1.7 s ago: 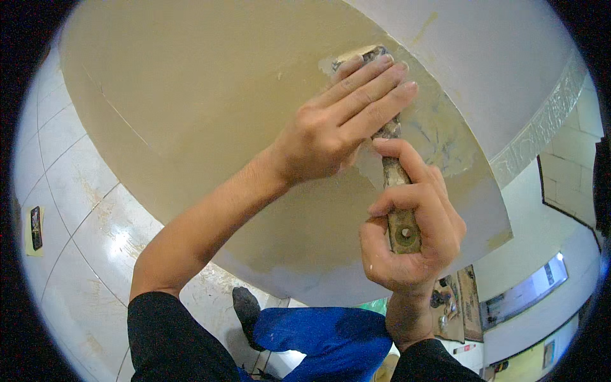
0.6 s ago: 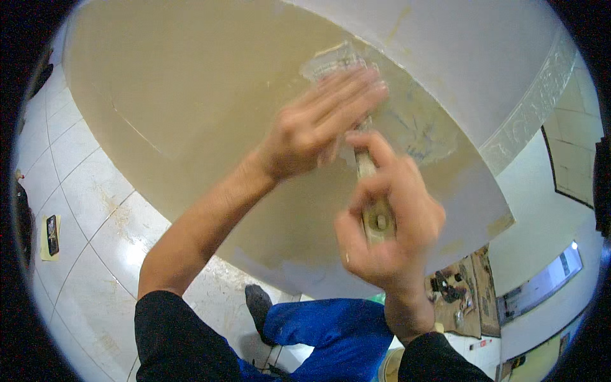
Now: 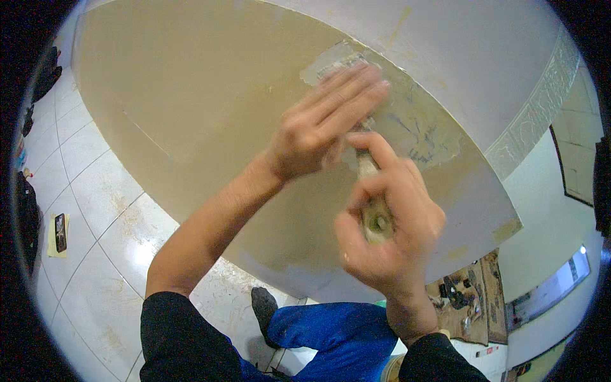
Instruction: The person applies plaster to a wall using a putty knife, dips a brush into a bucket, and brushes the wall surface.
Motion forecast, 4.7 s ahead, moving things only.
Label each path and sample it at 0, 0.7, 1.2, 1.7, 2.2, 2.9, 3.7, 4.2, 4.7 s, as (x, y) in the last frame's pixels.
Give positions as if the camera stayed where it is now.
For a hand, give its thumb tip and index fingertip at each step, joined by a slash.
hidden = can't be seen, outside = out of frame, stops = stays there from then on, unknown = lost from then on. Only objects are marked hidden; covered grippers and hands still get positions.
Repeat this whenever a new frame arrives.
metal putty knife with a stained handle: (364, 127) (387, 140) (379, 101) (383, 195) (370, 207) (369, 210) (385, 181) (394, 164) (403, 135)
left hand: (361, 118)/(385, 85) (377, 118)/(402, 93) (371, 99)/(393, 73) (325, 122)/(376, 51) (335, 47)/(346, 31) (328, 50)/(343, 34) (312, 134)/(334, 99) (353, 197)/(368, 143) (366, 172)/(371, 106)
right hand: (359, 207)/(366, 201) (377, 213)/(392, 206) (383, 191)/(393, 186) (404, 263)/(413, 254) (401, 256)/(404, 248) (399, 253)/(398, 244) (403, 241)/(409, 229) (418, 202)/(435, 186) (445, 159)/(475, 166)

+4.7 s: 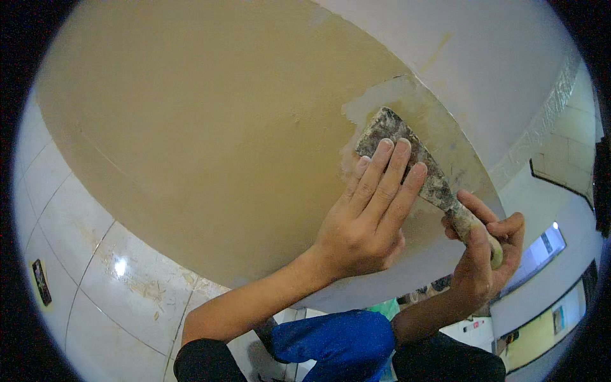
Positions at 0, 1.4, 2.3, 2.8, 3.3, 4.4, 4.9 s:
metal putty knife with a stained handle: (439, 193) (425, 201) (474, 156) (454, 162) (473, 155) (448, 156) (475, 148)
left hand: (396, 220)/(412, 162) (395, 191)/(418, 159) (369, 206)/(401, 172) (71, 85)/(99, 43) unknown
right hand: (477, 223)/(494, 223) (430, 245)/(444, 220) (462, 150)/(485, 144) (441, 144)/(464, 136) (416, 145)/(441, 128) (434, 146)/(459, 134) (467, 139)/(488, 128)

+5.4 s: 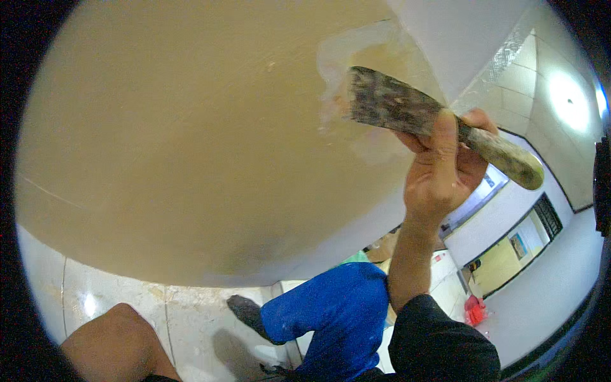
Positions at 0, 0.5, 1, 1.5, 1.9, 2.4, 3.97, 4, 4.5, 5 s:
metal putty knife with a stained handle: (441, 121) (415, 123) (438, 114) (307, 144) (430, 141) (399, 158) (384, 145) (385, 145) (430, 131) (416, 116)
right hand: (449, 121)/(466, 110) (417, 116)/(442, 100) (431, 103)/(449, 91) (272, 154)/(302, 115) (430, 137)/(454, 126) (381, 158)/(422, 151) (415, 177)/(411, 145) (417, 174)/(421, 139) (458, 139)/(476, 118) (369, 114)/(410, 89)

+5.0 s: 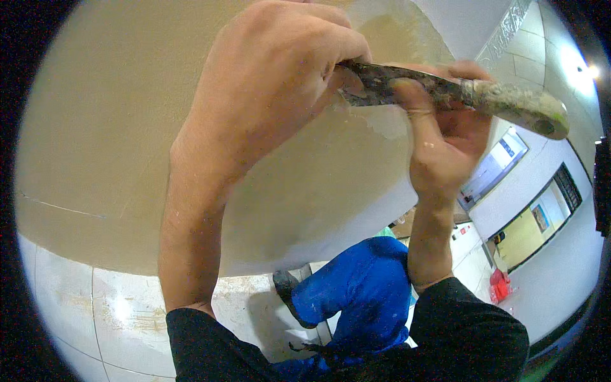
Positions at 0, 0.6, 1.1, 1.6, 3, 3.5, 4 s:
metal putty knife with a stained handle: (444, 91) (430, 78) (419, 85) (431, 125) (402, 127) (464, 106) (440, 104)
left hand: (350, 58)/(352, 57) (350, 66)/(337, 65) (336, 85)/(336, 68) (307, 102)/(323, 83) (167, 21)/(156, 17) (167, 8)/(155, 10) (167, 8)/(155, 7)
right hand: (398, 90)/(435, 64) (362, 88)/(370, 73) (357, 103)/(359, 89) (369, 119)/(376, 111) (375, 129)/(380, 117) (403, 106)/(417, 97) (399, 114)/(406, 104)

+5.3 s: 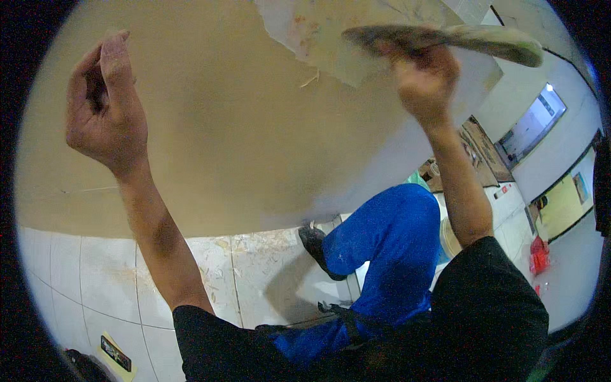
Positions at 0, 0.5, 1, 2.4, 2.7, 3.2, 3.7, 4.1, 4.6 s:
metal putty knife with a stained handle: (434, 37) (436, 33) (441, 25) (352, 18) (338, 45) (294, 111) (345, 138) (295, 188) (301, 208)
left hand: (121, 36)/(121, 32) (119, 47)/(123, 38) (96, 47)/(100, 38) (80, 71)/(87, 60) (65, 75)/(69, 64) (96, 72)/(103, 64) (121, 57)/(129, 46) (134, 52)/(141, 48) (337, 209)/(301, 155)
right hand: (386, 47)/(393, 43) (373, 41)/(384, 35) (353, 50)/(364, 42) (304, 45)/(303, 39) (313, 56)/(306, 56) (285, 105)/(282, 106) (307, 158)/(304, 149) (288, 206)/(287, 197) (316, 203)/(306, 197)

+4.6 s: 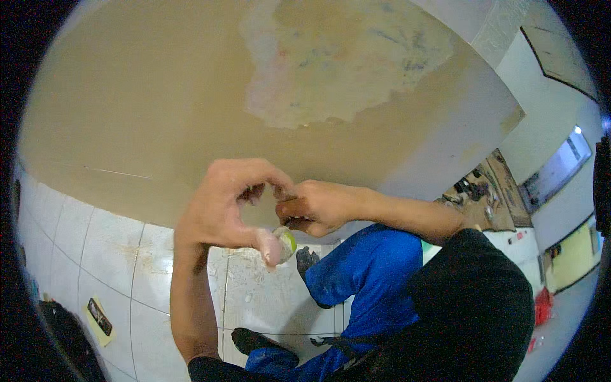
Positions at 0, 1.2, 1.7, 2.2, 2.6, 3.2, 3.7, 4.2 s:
metal putty knife with a stained handle: (284, 235) (389, 12) (410, 33) (401, 46) (402, 68) (388, 17) (395, 28) (397, 19)
left hand: (292, 251)/(275, 192) (402, 19)/outside (428, 54)/(412, 20) (415, 48)/(399, 11) (415, 70)/(414, 44) (416, 15)/outside (426, 28)/outside (433, 29)/(402, 5)
right hand: (298, 233)/(290, 225) (313, 286)/(304, 278) (312, 263)/(313, 254) (318, 263)/(317, 255) (309, 268)/(313, 259) (304, 264)/(302, 257) (305, 266)/(302, 259) (283, 279)/(277, 273)

